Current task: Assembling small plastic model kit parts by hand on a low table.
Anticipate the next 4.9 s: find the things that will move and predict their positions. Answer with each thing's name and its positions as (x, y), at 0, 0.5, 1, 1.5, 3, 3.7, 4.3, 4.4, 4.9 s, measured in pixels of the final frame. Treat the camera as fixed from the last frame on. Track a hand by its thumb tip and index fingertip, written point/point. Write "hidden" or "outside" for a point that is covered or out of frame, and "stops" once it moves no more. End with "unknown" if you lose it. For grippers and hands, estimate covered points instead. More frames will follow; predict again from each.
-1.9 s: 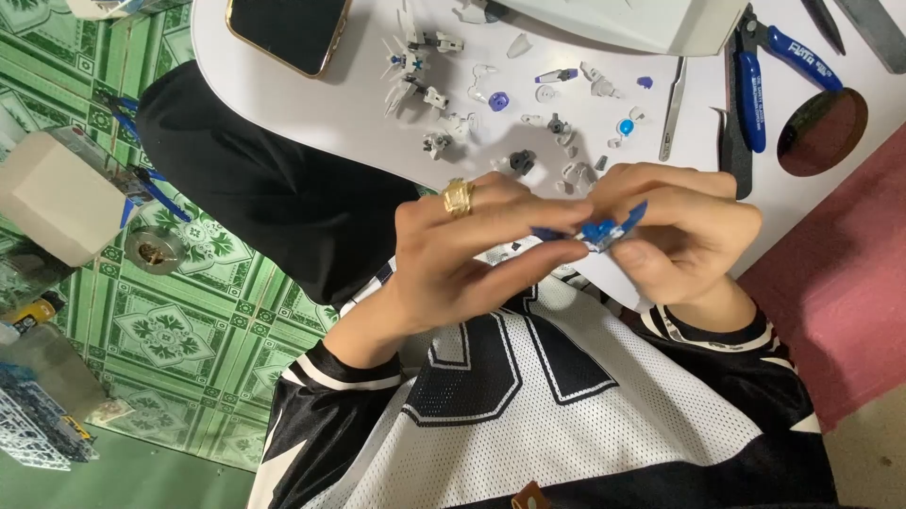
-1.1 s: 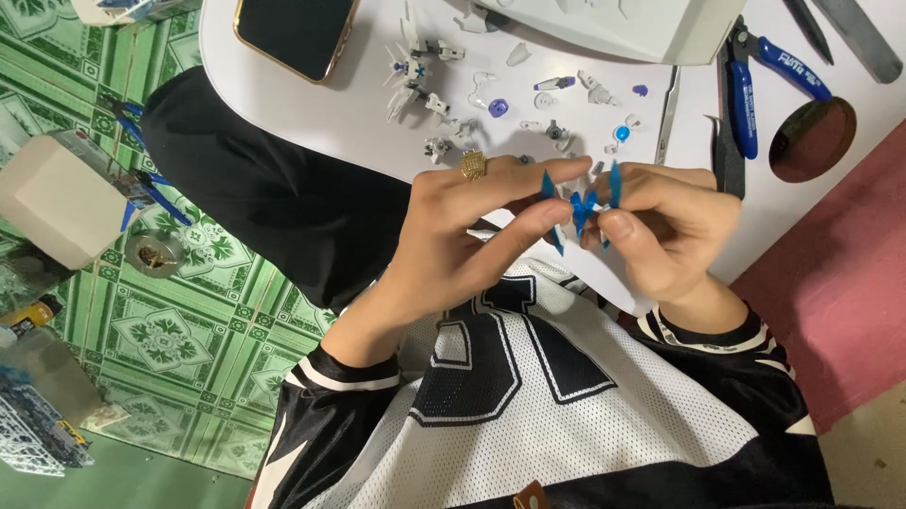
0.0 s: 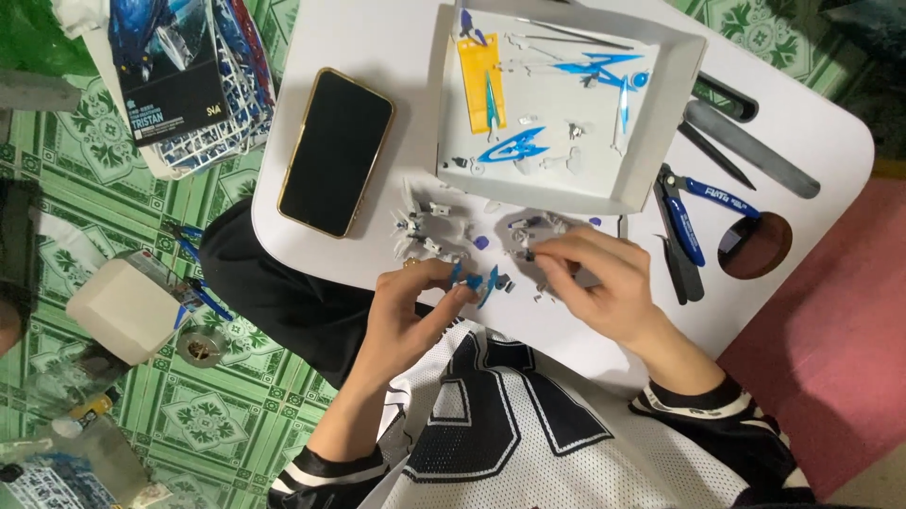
blue and white pronged model assembly: (476, 281) (477, 266) (465, 260) (460, 265) (492, 265) (510, 266) (513, 280) (514, 283) (514, 297)
long white shaft with blue spear tip: (566, 68) (563, 89) (561, 109) (558, 128) (635, 247) (592, 256) (562, 280) (551, 285) (543, 293)
small blue forked piece: hidden hidden hidden hidden (585, 251) (552, 243) stops
left hand: (469, 290)/(471, 287) (460, 281)/(472, 260) (446, 274)/(459, 255) (441, 271)/(458, 268) (485, 280)/(494, 248) (499, 278)/(507, 248) (501, 292)/(515, 267) (502, 297)/(515, 275) (507, 309)/(522, 295)
right hand: (539, 253)/(534, 251) (564, 95)/(557, 76) (550, 71)/(542, 50) (573, 142)/(562, 134) (600, 259)/(605, 252) (606, 275)/(586, 235) (569, 290)/(567, 269) (571, 293)/(569, 280) (577, 285)/(564, 279)

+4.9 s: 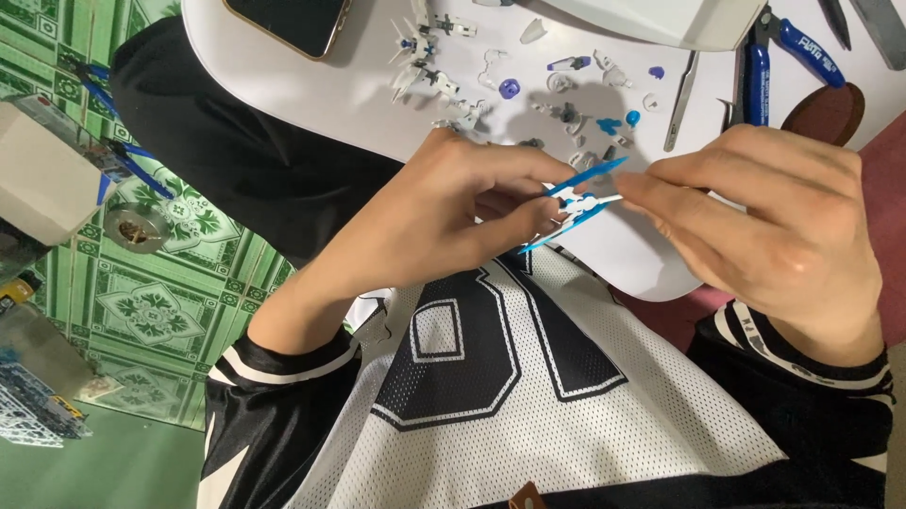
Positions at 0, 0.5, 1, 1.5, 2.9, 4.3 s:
blue and white pronged model assembly: (571, 202) (570, 207) (577, 207) (570, 190) (595, 149) (575, 196)
long white shaft with blue spear tip: (612, 199) (613, 203) (611, 208) (607, 197) (680, 188) (620, 198)
left hand: (555, 218)/(584, 201) (552, 220)/(583, 199) (556, 222)/(585, 199) (559, 249)/(609, 151) (575, 163)/(601, 132) (568, 208)/(591, 189)
right hand: (646, 189)/(633, 180) (652, 201)/(636, 182) (648, 205)/(630, 190) (656, 193)/(635, 180) (596, 165)/(613, 158) (642, 194)/(620, 172)

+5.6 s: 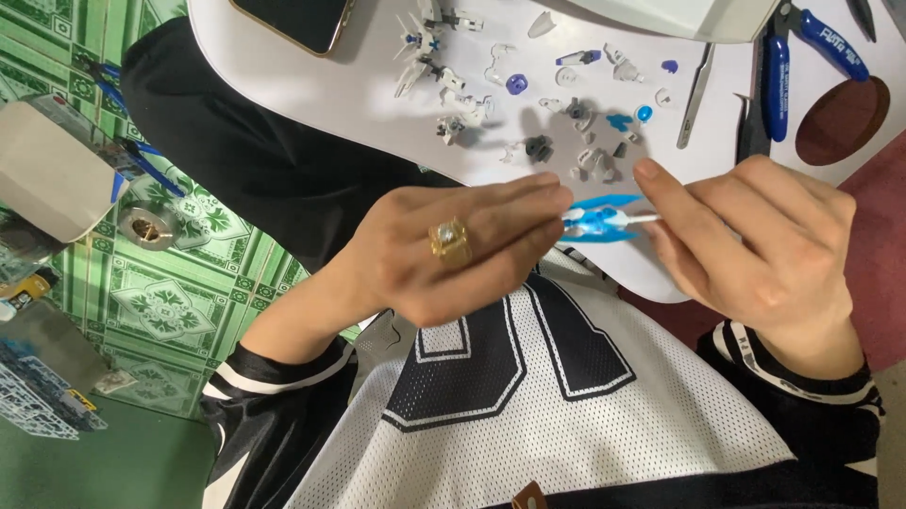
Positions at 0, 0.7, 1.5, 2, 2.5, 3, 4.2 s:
blue and white pronged model assembly: (592, 221) (569, 231) (576, 207) (571, 202) (550, 203) (527, 159) (575, 220)
long white shaft with blue spear tip: (644, 218) (632, 233) (618, 213) (609, 208) (609, 203) (738, 136) (657, 218)
left hand: (549, 234)/(546, 232) (545, 250)/(573, 218) (556, 229)/(584, 196) (562, 227)/(575, 200) (549, 220)/(556, 198) (519, 188)/(511, 162) (557, 241)/(582, 212)
right hand: (654, 192)/(645, 164) (632, 230)/(631, 210) (638, 233)/(629, 210) (629, 230)/(628, 211) (625, 221)/(617, 197) (726, 148)/(724, 128) (664, 212)/(667, 189)

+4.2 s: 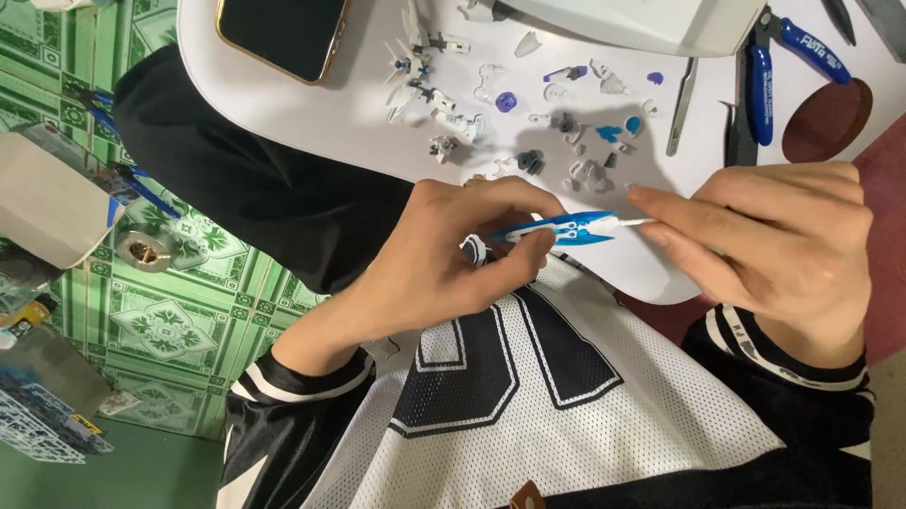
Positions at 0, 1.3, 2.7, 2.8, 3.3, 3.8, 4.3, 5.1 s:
blue and white pronged model assembly: (555, 230) (545, 228) (438, 160) (441, 164) (488, 171) (525, 185) (527, 198) (512, 206)
long white shaft with blue spear tip: (637, 222) (624, 226) (544, 121) (544, 120) (593, 126) (639, 141) (637, 145) (659, 159)
small blue forked piece: (607, 133) (607, 133) (607, 133) (607, 133) (584, 163) (563, 191) (522, 208) hidden
left hand: (538, 251)/(561, 223) (538, 253)/(569, 226) (453, 163)/(455, 157) (460, 167)/(459, 162) (480, 184)/(502, 165) (500, 200)/(535, 171) (501, 212)/(542, 192) (505, 229)/(527, 207)
right hand: (644, 215)/(645, 193) (630, 214)/(630, 202) (657, 154)/(654, 132) (638, 148)/(641, 122) (633, 126)/(630, 116) (589, 183)/(578, 187) (545, 201)/(540, 200) (663, 236)/(661, 221)

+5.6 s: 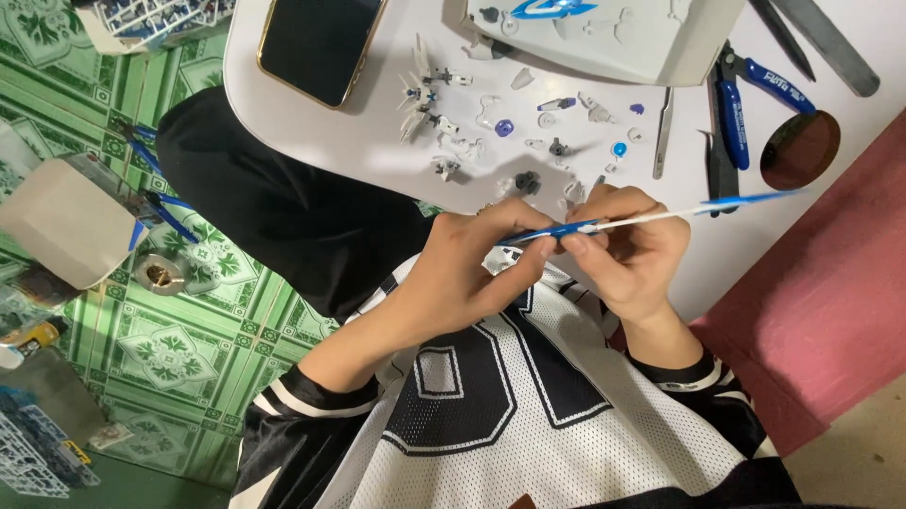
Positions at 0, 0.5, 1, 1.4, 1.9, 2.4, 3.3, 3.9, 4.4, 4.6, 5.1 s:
blue and white pronged model assembly: (555, 232) (529, 244) (540, 254) (550, 246) (547, 241) (539, 244) (569, 249) (579, 260) (585, 275) (583, 287) (595, 288)
long white shaft with blue spear tip: (687, 211) (641, 227) (659, 229) (630, 200) (571, 189) (533, 171) (583, 180) (680, 238) (727, 282) (725, 308) (731, 265)
left hand: (543, 239)/(561, 233) (517, 254)/(521, 248) (535, 265)/(534, 247) (538, 248)/(537, 242) (541, 245)/(535, 243) (544, 247)/(530, 248) (563, 258)/(562, 258) (570, 269)/(568, 267) (572, 288)/(575, 272) (566, 295)/(566, 281) (571, 301)/(565, 286)
right hand: (559, 237)/(571, 224) (536, 251)/(540, 242) (543, 260)/(549, 265) (528, 260)/(543, 256) (541, 246)/(555, 258) (537, 253)/(558, 272) (561, 261)/(561, 268) (590, 258)/(599, 247) (608, 276)/(614, 259) (598, 283)/(611, 268) (605, 287)/(609, 269)

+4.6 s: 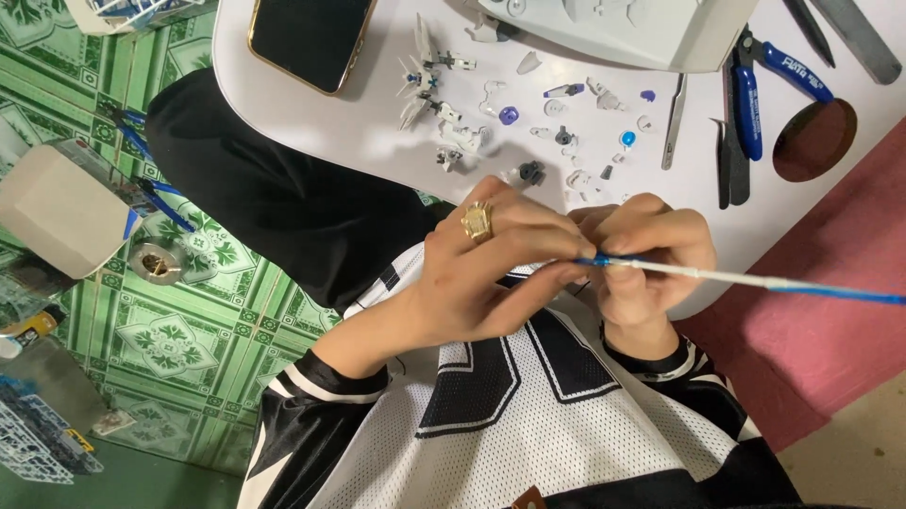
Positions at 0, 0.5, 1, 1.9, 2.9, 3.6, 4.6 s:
blue and white pronged model assembly: (597, 260) (611, 260) (577, 226) (576, 200) (555, 189) (554, 192) (535, 179)
long white shaft with blue spear tip: (750, 280) (761, 234) (695, 145) (616, 137) (664, 122) (669, 152) (649, 189)
left hand: (580, 268)/(581, 253) (585, 274)/(580, 257) (557, 254)/(554, 226) (547, 231)/(546, 216) (515, 205)/(512, 210) (511, 187)/(509, 187) (539, 198)/(537, 174)
right hand: (613, 257)/(627, 241) (622, 259)/(626, 242) (599, 236)/(607, 217) (576, 218)/(588, 210) (644, 168)/(599, 174) (634, 148)/(613, 167) (631, 179)/(602, 169)

